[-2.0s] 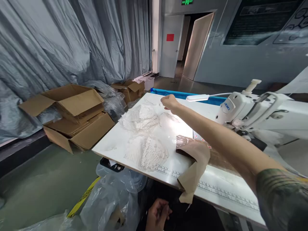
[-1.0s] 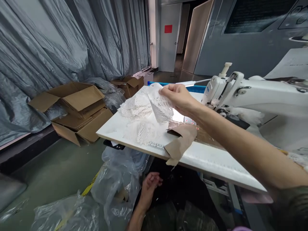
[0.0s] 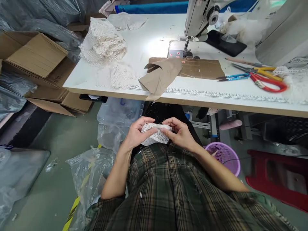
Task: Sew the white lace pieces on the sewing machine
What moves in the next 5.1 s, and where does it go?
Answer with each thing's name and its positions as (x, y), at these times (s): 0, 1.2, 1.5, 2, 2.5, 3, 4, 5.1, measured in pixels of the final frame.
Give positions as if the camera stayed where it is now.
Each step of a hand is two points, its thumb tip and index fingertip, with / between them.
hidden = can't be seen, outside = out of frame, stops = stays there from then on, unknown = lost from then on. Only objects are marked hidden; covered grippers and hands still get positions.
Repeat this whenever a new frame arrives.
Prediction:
left hand: (158, 131)/(154, 123) (156, 133)/(148, 123) (156, 136)/(155, 125) (155, 135)/(152, 134) (154, 135)/(150, 132) (155, 135)/(154, 131) (154, 135)/(152, 132) (157, 132)/(154, 132)
right hand: (161, 132)/(162, 126) (163, 134)/(162, 132) (164, 133)/(163, 130) (164, 133)/(164, 131) (163, 135)/(163, 134) (163, 134)/(163, 132) (161, 137)/(163, 134) (165, 130)/(161, 127)

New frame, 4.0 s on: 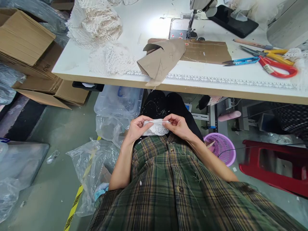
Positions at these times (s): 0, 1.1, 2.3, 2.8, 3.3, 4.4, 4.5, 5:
white lace piece: (156, 128) (158, 126) (162, 117) (204, 51) (187, 66) (187, 68) (187, 68) (155, 62)
tan fabric piece: (161, 60) (161, 60) (161, 60) (161, 60) (149, 6) outside outside outside
left hand: (154, 125)/(151, 122) (157, 122)/(154, 122) (154, 114)/(153, 100) (164, 70)/(159, 66) (171, 37)/(164, 46) (170, 27)/(165, 33) (170, 28)/(167, 35) (171, 33)/(167, 40)
right hand: (161, 126)/(164, 124) (165, 120)/(161, 117) (164, 116)/(163, 113) (220, 9)/(209, 18) (220, 55)/(212, 52) (237, 62)/(239, 49) (234, 59)/(241, 36) (172, 49)/(168, 46)

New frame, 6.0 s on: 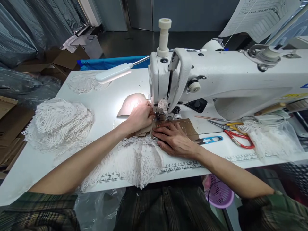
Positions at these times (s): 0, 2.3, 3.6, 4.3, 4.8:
white lace piece: (140, 160) (140, 160) (82, 120) (139, 144) (144, 143)
tan fabric piece: (135, 107) (132, 100) (137, 102) (137, 102) (144, 105)
left hand: (153, 117)/(154, 118) (148, 110)/(150, 107) (70, 104)/(74, 107) (162, 148)/(159, 144) (149, 111)/(151, 113)
right hand: (157, 144)/(151, 135) (167, 132)/(162, 130) (141, 147)/(139, 138) (182, 135)/(181, 129) (162, 149)/(156, 141)

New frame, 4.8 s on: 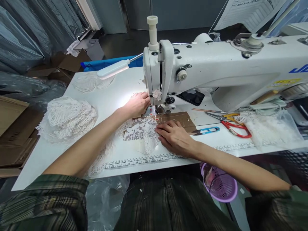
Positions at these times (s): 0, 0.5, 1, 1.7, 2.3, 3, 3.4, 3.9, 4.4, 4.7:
white lace piece: (143, 135) (141, 130) (146, 128) (146, 129) (146, 130) (146, 130) (147, 129) (146, 130) (151, 129) (152, 131)
left hand: (148, 106)/(150, 107) (166, 142)/(162, 134) (150, 129)/(155, 128) (156, 128)/(153, 121) (157, 127)/(153, 119) (158, 127)/(154, 120) (157, 129)/(155, 120) (155, 131)/(155, 134) (154, 131)/(150, 131) (153, 131)/(150, 133)
right hand: (160, 139)/(155, 133) (163, 122)/(158, 123) (162, 130)/(157, 126) (158, 126)/(160, 126) (158, 128)/(157, 126) (160, 128)/(161, 128) (160, 124)/(163, 124) (163, 133)/(163, 131) (162, 136)/(162, 137) (164, 130)/(163, 133)

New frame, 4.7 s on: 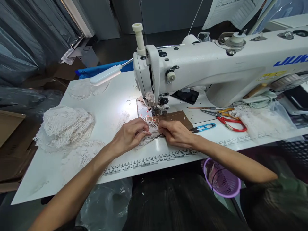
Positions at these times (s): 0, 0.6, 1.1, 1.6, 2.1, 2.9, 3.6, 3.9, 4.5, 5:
white lace piece: (150, 132) (150, 133) (153, 136) (143, 134) (150, 135) (151, 132) (149, 129) (143, 130) (144, 129) (140, 127)
left hand: (150, 132)/(148, 134) (153, 131)/(152, 134) (157, 125)/(158, 120) (131, 117)/(138, 109) (152, 129)/(154, 125) (158, 131)/(157, 128) (147, 124)/(147, 121) (146, 107)/(145, 110) (146, 114)/(141, 117) (139, 122)/(139, 115)
right hand: (161, 130)/(160, 133) (163, 124)/(166, 129) (175, 124)/(176, 123) (158, 141)/(153, 135) (155, 127)/(155, 130) (157, 120)/(157, 122) (162, 131)/(153, 128) (160, 133)/(152, 130) (161, 133)/(152, 130) (164, 123)/(154, 119)

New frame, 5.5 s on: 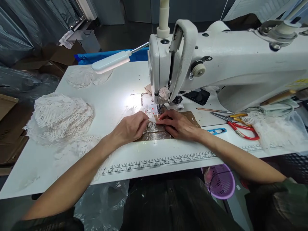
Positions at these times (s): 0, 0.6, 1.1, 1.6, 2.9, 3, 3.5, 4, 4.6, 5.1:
white lace piece: (150, 123) (149, 118) (150, 118) (149, 119) (149, 123) (149, 124) (150, 124) (151, 125) (152, 123) (155, 118)
left hand: (148, 122)/(148, 124) (150, 128)/(153, 129) (150, 129)/(155, 129) (152, 131)/(152, 124) (150, 130)/(152, 121) (150, 130)/(152, 121) (151, 130)/(152, 120) (152, 133)/(152, 120) (152, 129)/(155, 120) (156, 121)/(158, 117)
right hand: (166, 126)/(156, 125) (166, 130)/(156, 128) (164, 125)/(154, 121) (165, 132)/(155, 129) (165, 133)/(155, 130) (165, 133)/(155, 130) (164, 133)/(155, 129) (164, 132)/(155, 129) (165, 132)/(155, 129) (166, 130)/(156, 125)

